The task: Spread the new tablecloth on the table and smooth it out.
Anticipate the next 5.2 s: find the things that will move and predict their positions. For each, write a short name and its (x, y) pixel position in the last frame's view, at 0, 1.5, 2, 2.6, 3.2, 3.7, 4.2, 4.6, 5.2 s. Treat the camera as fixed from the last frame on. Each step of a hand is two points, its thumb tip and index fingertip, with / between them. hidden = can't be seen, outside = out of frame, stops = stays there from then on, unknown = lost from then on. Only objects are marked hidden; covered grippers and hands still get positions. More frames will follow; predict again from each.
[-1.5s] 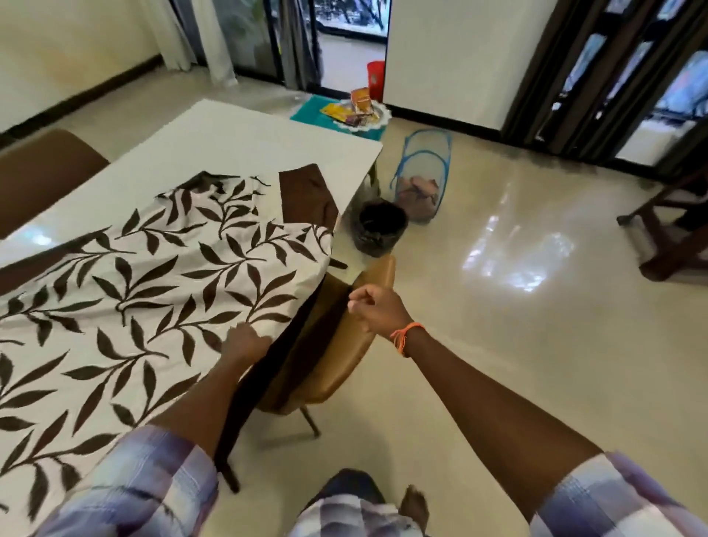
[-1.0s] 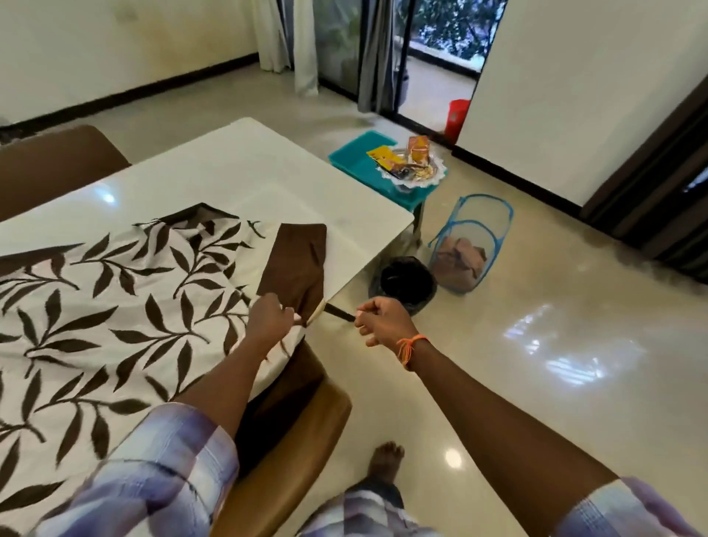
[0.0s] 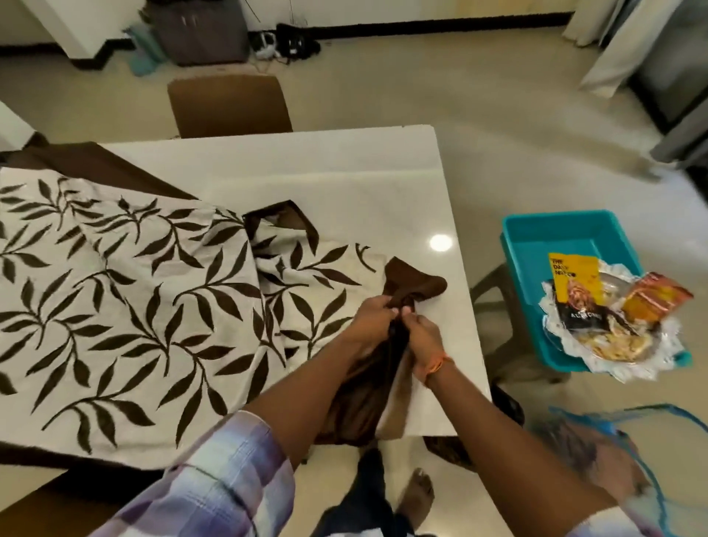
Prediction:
leaf-patterned tablecloth with brown border: (177, 310) (249, 234) (251, 236) (258, 236) (264, 230) (257, 234) (226, 257) (206, 288) (195, 312)
left hand: (398, 311)/(409, 309) (387, 245)/(397, 231) (351, 234)/(319, 205) (357, 243)/(323, 198) (363, 246)/(326, 197) (352, 267)/(332, 252) (377, 379)/(356, 350) (358, 453)/(372, 423) (371, 452)/(349, 402)
right hand: (399, 308)/(392, 317) (345, 191)/(354, 183) (348, 201)/(342, 192) (345, 170)/(351, 159) (355, 159)/(360, 143) (385, 234)/(400, 216) (402, 283)/(418, 253) (450, 426)/(448, 412) (449, 444)/(453, 444)

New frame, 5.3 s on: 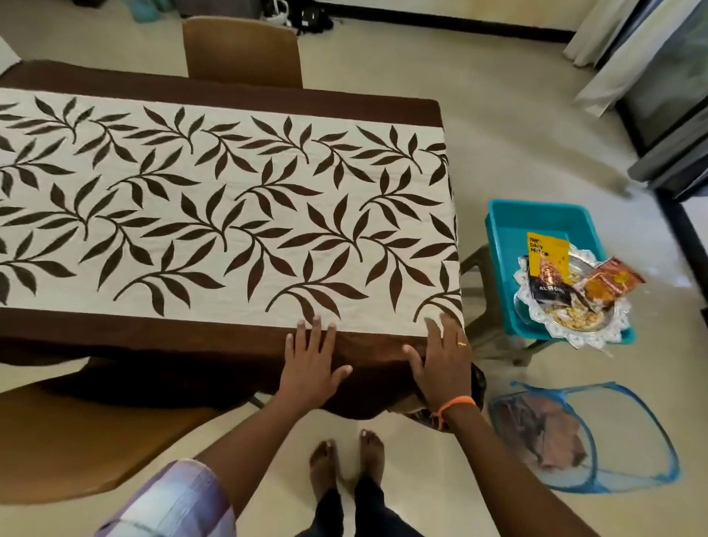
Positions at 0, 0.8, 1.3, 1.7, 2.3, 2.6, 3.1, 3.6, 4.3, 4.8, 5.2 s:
leaf-patterned tablecloth with brown border: (210, 221) (228, 218) (225, 221) (216, 221) (211, 223) (222, 214) (234, 228) (185, 243) (40, 223) outside outside
left hand: (352, 366)/(332, 320) (350, 377)/(333, 325) (350, 369)/(338, 338) (324, 356)/(307, 325) (329, 357)/(305, 321) (364, 363)/(346, 331) (410, 380)/(384, 350) (135, 386)/(114, 362) outside outside outside
right hand: (410, 348)/(428, 326) (446, 413)/(454, 409) (412, 346)/(420, 341) (392, 338)/(404, 321) (404, 347)/(421, 321) (420, 363)/(432, 338) (456, 377)/(460, 360) (235, 368)/(248, 345) outside outside outside

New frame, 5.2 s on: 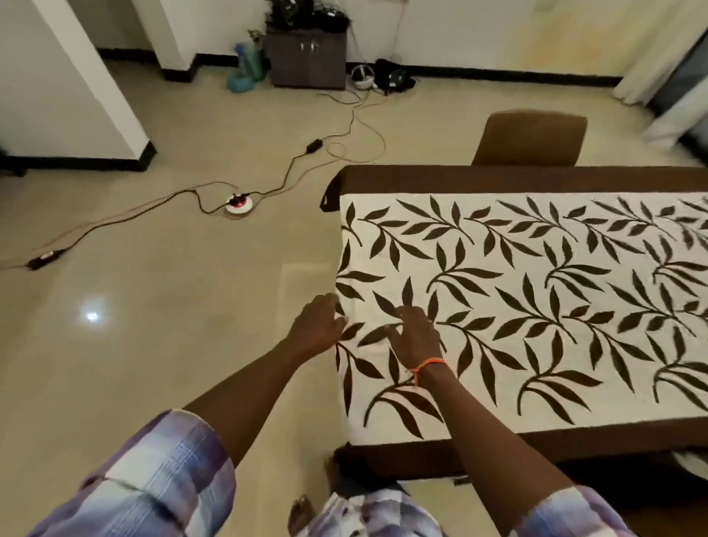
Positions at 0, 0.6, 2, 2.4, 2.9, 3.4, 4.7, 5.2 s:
leaf-patterned tablecloth with brown border: (537, 304) (472, 257) (465, 184) (482, 203) (593, 273) stops
left hand: (346, 318)/(337, 305) (321, 208)/(321, 219) (347, 162)/(347, 165) (361, 169)/(368, 156) (355, 247)/(381, 235) (368, 300)/(376, 287) outside outside
right hand: (387, 328)/(398, 313) (353, 243)/(367, 235) (338, 176)/(369, 179) (364, 203)/(396, 213) (373, 321)/(401, 351) (361, 364)/(406, 384) outside outside

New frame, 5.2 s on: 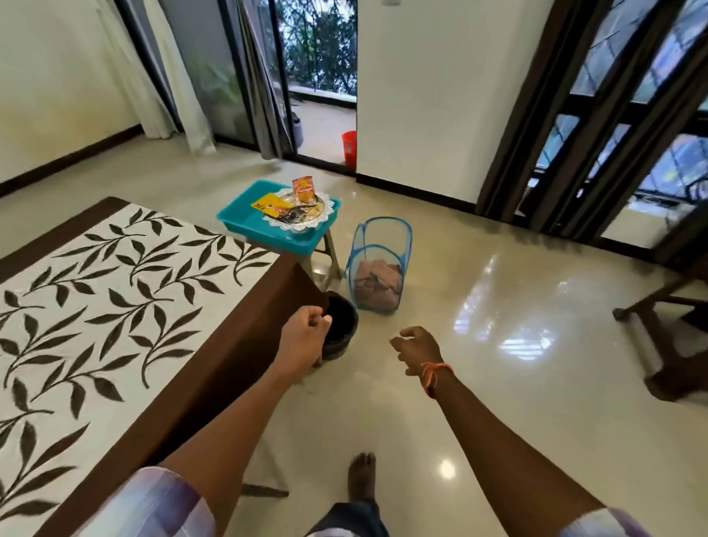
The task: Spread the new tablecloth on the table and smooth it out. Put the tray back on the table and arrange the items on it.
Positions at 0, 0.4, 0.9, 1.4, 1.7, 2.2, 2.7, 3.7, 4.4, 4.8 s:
ornate round silver tray: (300, 210) (300, 210) (301, 212) (302, 223) (299, 213) (260, 164) (177, 222) outside outside outside
yellow and black almond packet: (277, 207) (277, 207) (277, 207) (277, 207) (277, 207) (277, 207) (277, 207) (277, 207) outside outside
orange snack packet: (303, 189) (303, 189) (303, 189) (303, 189) (303, 189) (303, 189) (303, 189) (303, 189) (303, 189) outside
left hand: (326, 316)/(322, 311) (309, 219)/(306, 223) (285, 196)/(283, 194) (281, 226)/(281, 224) (279, 218)/(277, 215) (242, 174)/(240, 166) (152, 250)/(149, 235) outside outside outside
right hand: (387, 338)/(397, 336) (353, 226)/(357, 232) (327, 215)/(334, 217) (324, 205)/(331, 206) (320, 193)/(326, 196) (289, 146)/(286, 144) (222, 204)/(219, 200) (7, 337)/outside outside outside

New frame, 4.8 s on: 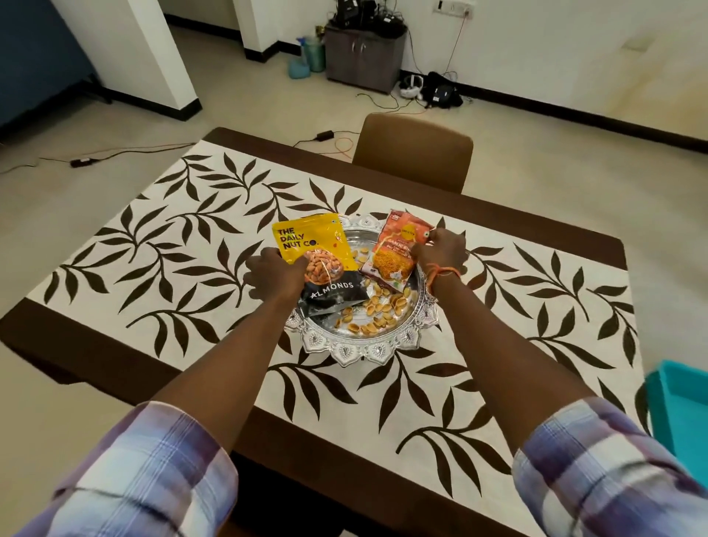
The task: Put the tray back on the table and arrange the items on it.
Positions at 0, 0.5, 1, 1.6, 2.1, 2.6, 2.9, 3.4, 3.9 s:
yellow and black almond packet: (320, 262) (308, 237) (408, 247) (466, 362) (462, 368) (436, 376) stops
orange snack packet: (398, 249) (426, 224) (507, 281) (529, 377) (531, 373) (525, 353) stops
bunch of nut shells: (376, 310) (376, 310) (376, 310) (376, 310) (376, 310) (376, 310) (376, 310) (356, 317) (353, 300)
left hand: (307, 253)/(280, 257) (285, 220)/(281, 219) (381, 218)/(379, 220) (449, 340)/(445, 338) (460, 354)/(458, 342) (327, 283)/(319, 276) (303, 269)/(308, 271) (287, 265)/(316, 275) (313, 277)/(358, 284)
right hand: (411, 238)/(421, 238) (441, 224)/(445, 218) (523, 275)/(527, 271) (543, 367)/(542, 364) (530, 341)/(550, 329) (351, 272)/(362, 248) (339, 277)/(336, 259) (372, 316)/(361, 302) (348, 295)/(342, 285)

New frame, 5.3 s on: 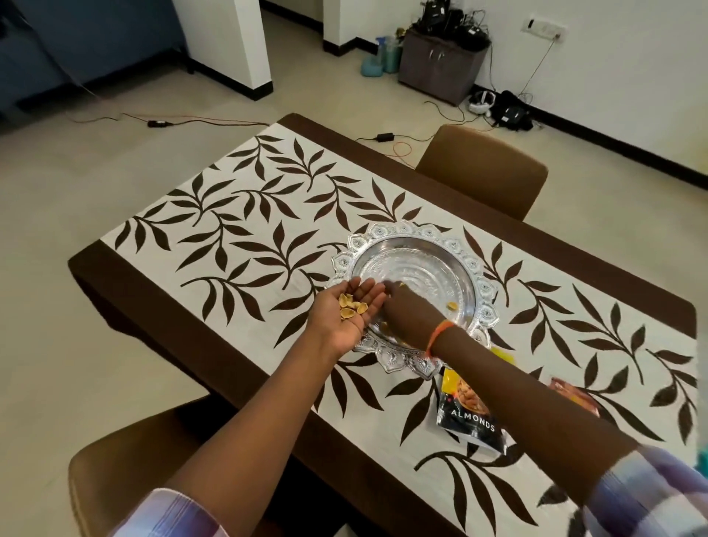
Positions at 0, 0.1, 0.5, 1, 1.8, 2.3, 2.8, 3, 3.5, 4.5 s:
bunch of nut shells: (352, 306) (349, 306) (355, 313) (358, 311) (393, 297) (355, 302) (349, 299) (352, 300) (344, 298) (391, 309)
left hand: (349, 285)/(365, 282) (347, 285)/(363, 283) (354, 292)/(369, 291) (356, 291)/(373, 289) (388, 280)/(405, 280) (350, 282)/(365, 284) (348, 280)/(361, 282) (348, 280)/(363, 283) (339, 279)/(353, 280) (383, 291)/(406, 294)
right hand: (379, 312)/(374, 302) (389, 338)/(380, 330) (425, 337)/(428, 284) (421, 320)/(415, 314) (432, 277)/(422, 264) (415, 333)/(413, 320) (437, 340)/(431, 320) (404, 334)/(401, 311) (390, 333)/(362, 303) (407, 290)/(405, 283)

